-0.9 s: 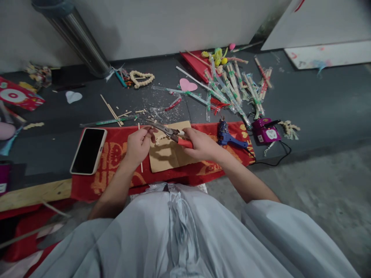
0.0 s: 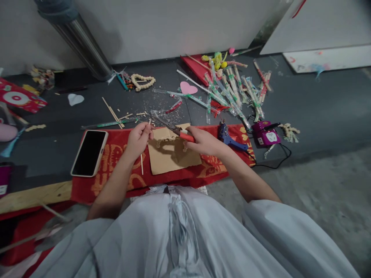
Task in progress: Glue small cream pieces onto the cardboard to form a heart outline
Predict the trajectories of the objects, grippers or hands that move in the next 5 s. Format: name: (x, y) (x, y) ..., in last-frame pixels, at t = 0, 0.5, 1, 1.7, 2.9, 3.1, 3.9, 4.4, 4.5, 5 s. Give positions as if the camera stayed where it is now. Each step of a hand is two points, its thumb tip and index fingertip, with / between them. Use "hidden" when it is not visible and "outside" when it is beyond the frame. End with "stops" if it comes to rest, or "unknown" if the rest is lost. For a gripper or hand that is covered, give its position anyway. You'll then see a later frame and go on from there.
red-handled shears: (176, 131) (175, 134) (176, 130) (175, 130) (172, 139) (172, 139) (173, 140) (175, 139) (176, 136) (181, 127)
short wooden stick: (150, 122) (147, 121) (153, 126) (167, 133) (149, 131) (148, 131) (149, 130) (150, 129) (150, 126) (157, 117)
left hand: (154, 124)/(154, 131) (151, 124)/(153, 123) (156, 129)/(157, 136) (168, 136)/(169, 144) (156, 128)/(156, 135) (155, 129)/(155, 134) (153, 130)/(154, 136) (153, 128)/(155, 138) (154, 126)/(156, 134) (162, 118)/(164, 122)
right hand: (186, 143)/(189, 139) (185, 146)/(187, 140) (185, 143)/(184, 134) (177, 138)/(182, 136) (182, 145)/(179, 146) (184, 144)/(178, 145) (180, 153)/(179, 145) (182, 150)/(179, 146) (183, 146)/(179, 142) (182, 144)/(185, 129)

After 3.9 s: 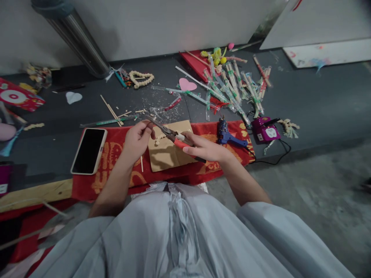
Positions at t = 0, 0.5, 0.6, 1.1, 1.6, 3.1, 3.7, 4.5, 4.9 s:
red-handled shears: (172, 137) (173, 136) (175, 133) (180, 124) (180, 123) (181, 123) (180, 123) stops
short wooden stick: (148, 127) (149, 126) (149, 123) (156, 114) (156, 116) (158, 115) (160, 115) (156, 116) (156, 116)
left hand: (152, 127)/(153, 133) (152, 125)/(153, 135) (153, 123)/(155, 132) (161, 115)/(162, 119) (161, 115)/(162, 118) (159, 117)/(163, 123) (161, 117)/(164, 121) stops
right hand: (179, 149)/(178, 141) (181, 146)/(178, 143) (182, 142)/(178, 139) (181, 141)/(184, 126) (184, 137)/(187, 131) (188, 137)/(189, 132) (190, 136)/(191, 133) (188, 138)/(186, 130) (189, 138)/(188, 133)

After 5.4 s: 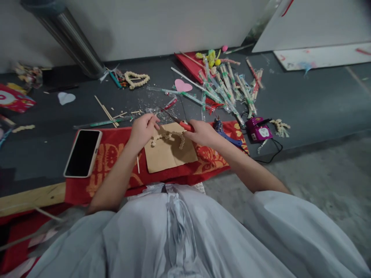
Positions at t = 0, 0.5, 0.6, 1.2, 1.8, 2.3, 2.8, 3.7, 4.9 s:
red-handled shears: (179, 121) (180, 122) (180, 123) (179, 125) (179, 125) (169, 126) (164, 129) (162, 137) (163, 140)
short wooden stick: (150, 120) (120, 103) (103, 89) (103, 78) (128, 102) (156, 134) (156, 134) (143, 127) (143, 127)
left hand: (155, 117)/(159, 122) (125, 107)/(125, 111) (106, 94)/(107, 95) (105, 86)/(105, 87) (135, 107)/(135, 109) (170, 132)/(163, 142) (170, 133)/(159, 143) (146, 130)/(154, 131) (147, 131)/(154, 130)
right hand: (185, 133)/(188, 132) (186, 132)/(189, 133) (185, 133)/(188, 133) (185, 134)/(187, 135) (184, 135)/(185, 135) (174, 138)/(177, 136) (169, 135)/(173, 142) (172, 145)/(170, 146) (171, 154)/(171, 149)

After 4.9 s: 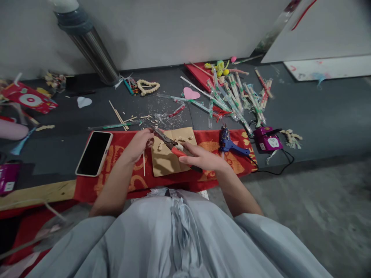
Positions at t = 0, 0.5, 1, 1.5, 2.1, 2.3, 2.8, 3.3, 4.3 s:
red-handled shears: (170, 144) (175, 141) (179, 138) (181, 138) (180, 139) (179, 139) (179, 136) (169, 121) (170, 120)
short wooden stick: (152, 131) (154, 128) (156, 129) (158, 131) (158, 131) (157, 132) (157, 129) (150, 114) (151, 110)
left hand: (156, 135)/(162, 134) (162, 128)/(163, 128) (158, 133)/(158, 132) (158, 134)/(161, 137) (159, 134)/(161, 139) (159, 134)/(160, 135) (158, 130)/(160, 138) (152, 115)/(156, 120) (153, 111)/(154, 118)
right hand: (177, 159)/(178, 153) (182, 154)/(183, 145) (190, 148)/(190, 146) (190, 149)/(190, 145) (191, 149)/(191, 146) (190, 149)/(190, 144) (189, 146)/(187, 142) (178, 131)/(179, 130) (178, 129)/(178, 127)

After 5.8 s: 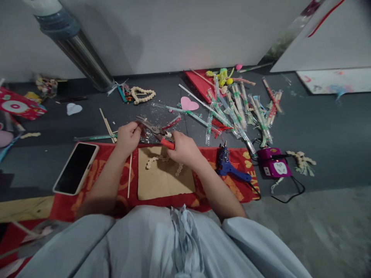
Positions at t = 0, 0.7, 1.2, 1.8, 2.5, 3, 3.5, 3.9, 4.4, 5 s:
short wooden stick: (139, 125) (134, 130) (135, 130) (141, 125) (131, 124) (130, 120) (129, 117) (136, 121) stops
left hand: (141, 127)/(142, 135) (145, 126)/(143, 135) (144, 127)/(143, 136) (140, 129)/(141, 134) (137, 125)/(140, 122) (135, 129)/(141, 120) (129, 121)/(138, 121) (138, 126)/(144, 129) (139, 127)/(146, 126) (138, 126)/(146, 125)
right hand: (170, 149)/(170, 142) (171, 150)/(168, 138) (171, 149)/(169, 141) (171, 147)/(171, 142) (172, 144)/(176, 133) (171, 147)/(173, 135) (171, 146)/(171, 136) (170, 147)/(171, 141) stops

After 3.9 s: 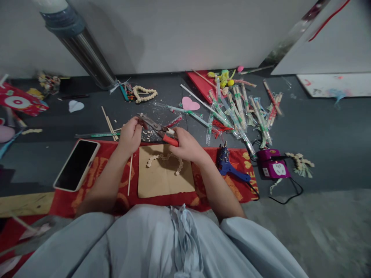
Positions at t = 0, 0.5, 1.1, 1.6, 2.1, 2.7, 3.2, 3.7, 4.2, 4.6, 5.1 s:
short wooden stick: (139, 119) (139, 121) (140, 121) (139, 121) (140, 121) (142, 124) (142, 121) (140, 127) stops

